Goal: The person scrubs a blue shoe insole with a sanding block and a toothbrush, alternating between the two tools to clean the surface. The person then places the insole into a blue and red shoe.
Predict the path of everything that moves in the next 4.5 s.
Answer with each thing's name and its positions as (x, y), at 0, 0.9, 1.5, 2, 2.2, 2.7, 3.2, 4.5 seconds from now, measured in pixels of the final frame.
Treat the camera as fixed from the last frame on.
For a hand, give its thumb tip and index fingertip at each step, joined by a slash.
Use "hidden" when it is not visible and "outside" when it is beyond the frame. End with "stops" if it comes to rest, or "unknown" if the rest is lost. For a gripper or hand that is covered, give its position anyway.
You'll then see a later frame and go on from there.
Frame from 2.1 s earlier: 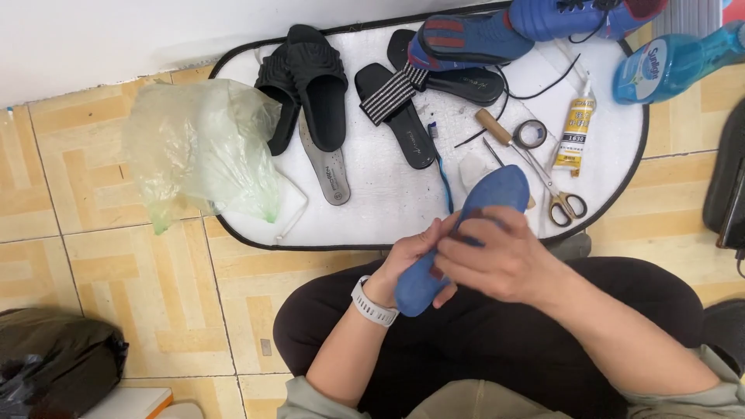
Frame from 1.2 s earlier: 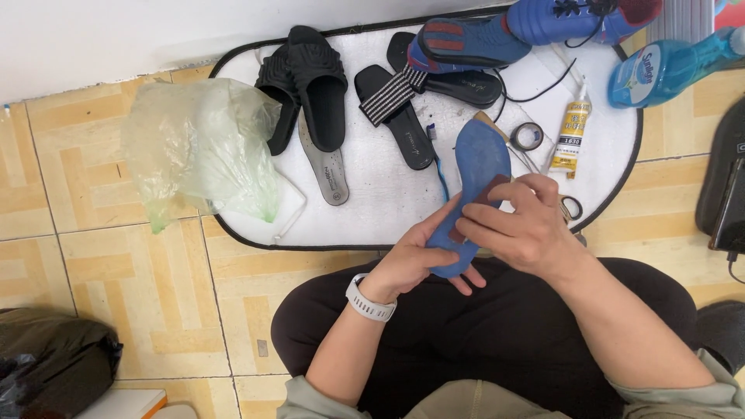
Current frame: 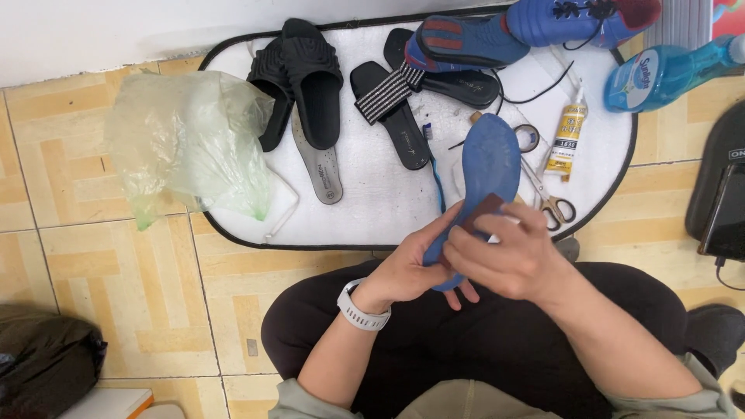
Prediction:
blue shoe insole: (480, 192) (450, 211) (423, 219) (436, 235) (429, 231) (421, 243) stops
dark red sanding block: (481, 216) (512, 194) (483, 204) (481, 202) (477, 206) (445, 231) (461, 206) (472, 192)
left hand: (454, 276)/(468, 204) (402, 222)/(412, 193) (429, 242)/(444, 212) (424, 252)/(462, 205) (412, 233)/(457, 219) (400, 229)/(452, 222) (407, 228)/(453, 221) (386, 215)/(461, 195)
right hand: (450, 256)/(449, 254) (504, 206)/(501, 201) (484, 209)/(478, 212) (486, 205)/(470, 220) (481, 217)/(463, 224) (422, 272)/(431, 271) (434, 247)/(445, 242) (453, 221)/(457, 220)

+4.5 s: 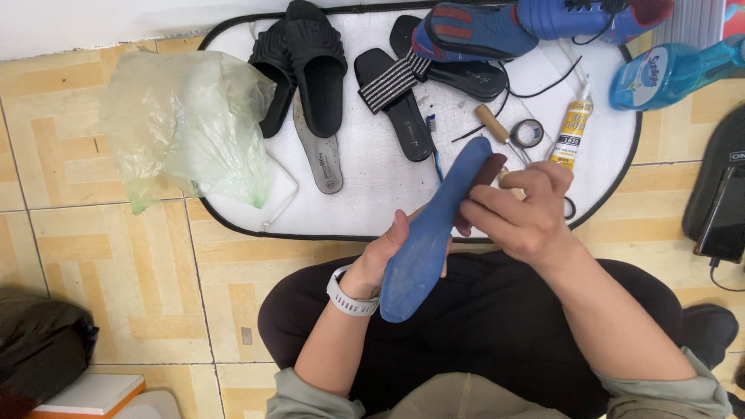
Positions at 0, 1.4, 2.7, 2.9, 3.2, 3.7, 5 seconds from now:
blue shoe insole: (432, 230) (432, 232) (445, 231) (447, 232) (452, 232) (451, 232) (451, 223)
dark red sanding block: (484, 183) (464, 220) (470, 205) (476, 200) (479, 201) (485, 191) (437, 244)
left hand: (398, 202)/(472, 186) (405, 208)/(457, 186) (406, 214)/(474, 186) (408, 210)/(476, 185) (408, 205)/(473, 179) (409, 205)/(471, 179) (415, 199)/(476, 180)
right hand: (463, 212)/(466, 211) (458, 261)/(449, 258) (456, 250)/(450, 233) (461, 229)/(456, 223) (467, 241)/(456, 225) (474, 217)/(465, 207) (427, 276)/(420, 276)

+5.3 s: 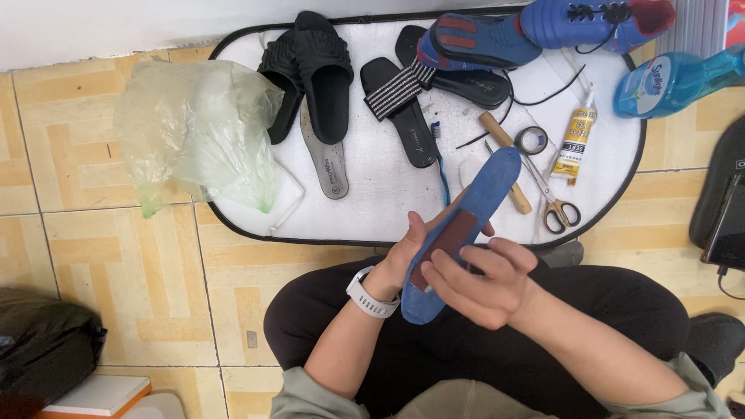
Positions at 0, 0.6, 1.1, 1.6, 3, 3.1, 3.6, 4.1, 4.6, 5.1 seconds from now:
blue shoe insole: (458, 232) (456, 231) (454, 232) (440, 217) (437, 222) (442, 229) (453, 228) (447, 233) (446, 233) (447, 242)
dark red sanding block: (446, 246) (447, 247) (457, 224) (438, 251) (450, 240) (487, 188) (443, 248) (479, 188) (449, 235) (496, 179)
left hand: (414, 218)/(479, 192) (431, 205)/(480, 194) (431, 204)/(469, 179) (417, 195)/(454, 165) (419, 203)/(454, 170) (423, 206)/(460, 175) (428, 209)/(466, 178) (422, 211)/(461, 177) (422, 214)/(466, 178) (428, 215)/(475, 184)
right hand: (428, 274)/(427, 276) (434, 275)/(425, 276) (453, 261)/(438, 254) (426, 298)/(419, 289) (438, 286)/(427, 281) (477, 215)/(469, 207) (427, 285)/(423, 279) (476, 208)/(468, 206) (439, 262)/(429, 264) (499, 191)/(482, 193)

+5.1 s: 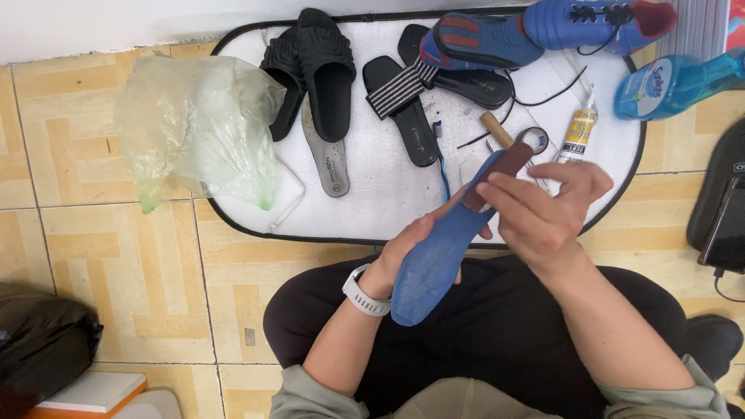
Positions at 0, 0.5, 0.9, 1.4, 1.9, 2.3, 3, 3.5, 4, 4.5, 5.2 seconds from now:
blue shoe insole: (448, 239) (445, 241) (415, 209) (368, 159) (380, 188) (383, 192) (394, 233) (397, 240) (398, 235) (403, 234) (409, 235)
dark red sanding block: (498, 176) (529, 160) (497, 226) (511, 173) (481, 176) stops
blue and white toothbrush: (443, 166) (443, 166) (443, 166) (443, 166) (438, 175) (476, 165) (463, 228) (481, 174) (467, 192) (484, 177) (456, 193)
left hand: (430, 212)/(477, 182) (429, 207)/(490, 198) (385, 185)/(458, 204) (382, 178)/(364, 154) (364, 172)/(402, 184) (342, 169)/(409, 183) (371, 188)/(417, 210) (379, 199)/(424, 227) (380, 192)/(426, 227) (385, 194)/(426, 225) (393, 192)/(428, 232)
right hand: (501, 188)/(484, 190) (545, 151)/(538, 157) (482, 224)/(486, 230) (511, 179)/(511, 171) (437, 202)/(452, 194) (500, 186)/(495, 178) (472, 233)/(481, 246) (493, 200)/(497, 216) (489, 209)/(482, 213) (504, 187)/(498, 196) (466, 209)/(476, 223)

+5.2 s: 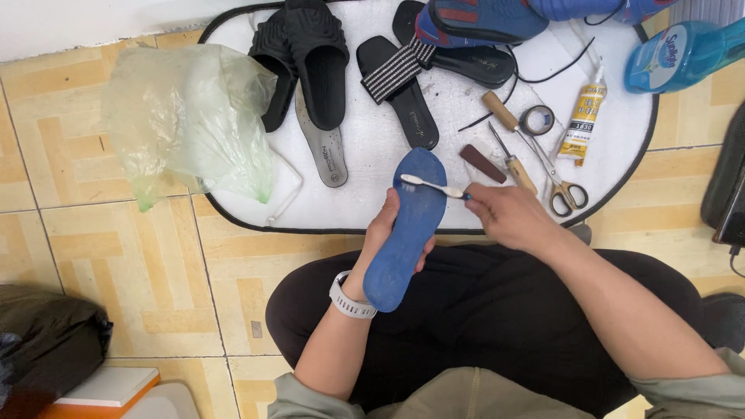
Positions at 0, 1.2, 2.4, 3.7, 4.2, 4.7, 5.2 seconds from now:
blue shoe insole: (409, 229) (410, 224) (442, 219) (417, 228) (416, 232) (411, 222) (401, 213)
blue and white toothbrush: (452, 192) (447, 203) (522, 110) (467, 201) (468, 179) (469, 147) (460, 112)
left hand: (390, 185)/(428, 226) (391, 187)/(429, 220) (320, 244)/(445, 177) (394, 190)/(433, 195) (404, 200)/(429, 193) (392, 191)/(414, 195) (380, 187)/(394, 187)
right hand: (468, 199)/(479, 213) (464, 216)/(471, 227) (499, 169)/(512, 169) (481, 212)/(482, 222) (481, 188)/(488, 205) (484, 161)/(490, 166) (481, 118)/(472, 119)

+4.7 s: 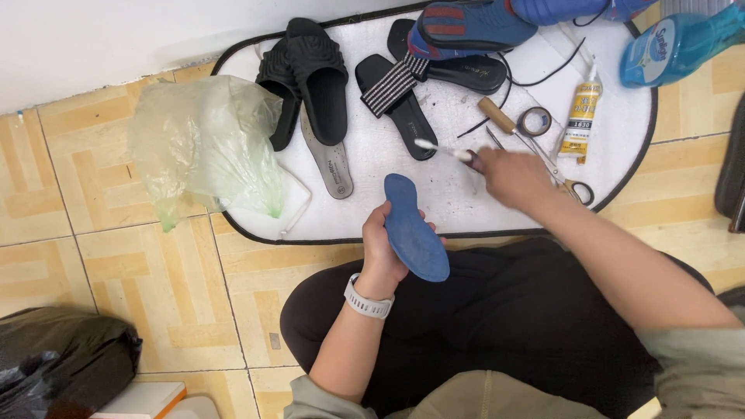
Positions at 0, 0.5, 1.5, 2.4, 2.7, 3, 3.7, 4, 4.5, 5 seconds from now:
blue shoe insole: (412, 230) (402, 223) (418, 240) (415, 235) (412, 244) (410, 253) (419, 264) stops
blue and white toothbrush: (461, 155) (454, 123) (471, 201) (470, 211) (470, 218) (480, 187) (497, 170) (497, 165) (471, 200) (494, 166)
left hand: (391, 203)/(414, 205) (379, 199)/(395, 198) (401, 206)/(434, 209) (400, 207)/(424, 188) (395, 214)/(428, 192) (393, 210)/(439, 216) (403, 222)/(450, 224) (403, 225)/(451, 224) (403, 238)/(452, 231) (406, 240)/(458, 229)
right hand: (481, 167)/(488, 172) (475, 126)/(467, 127) (494, 209)/(498, 218) (491, 224)/(499, 230) (490, 227)/(500, 236) (500, 198)/(511, 210) (511, 163)/(516, 170) (512, 160)/(525, 167) (481, 188)/(495, 197) (513, 159)/(521, 170)

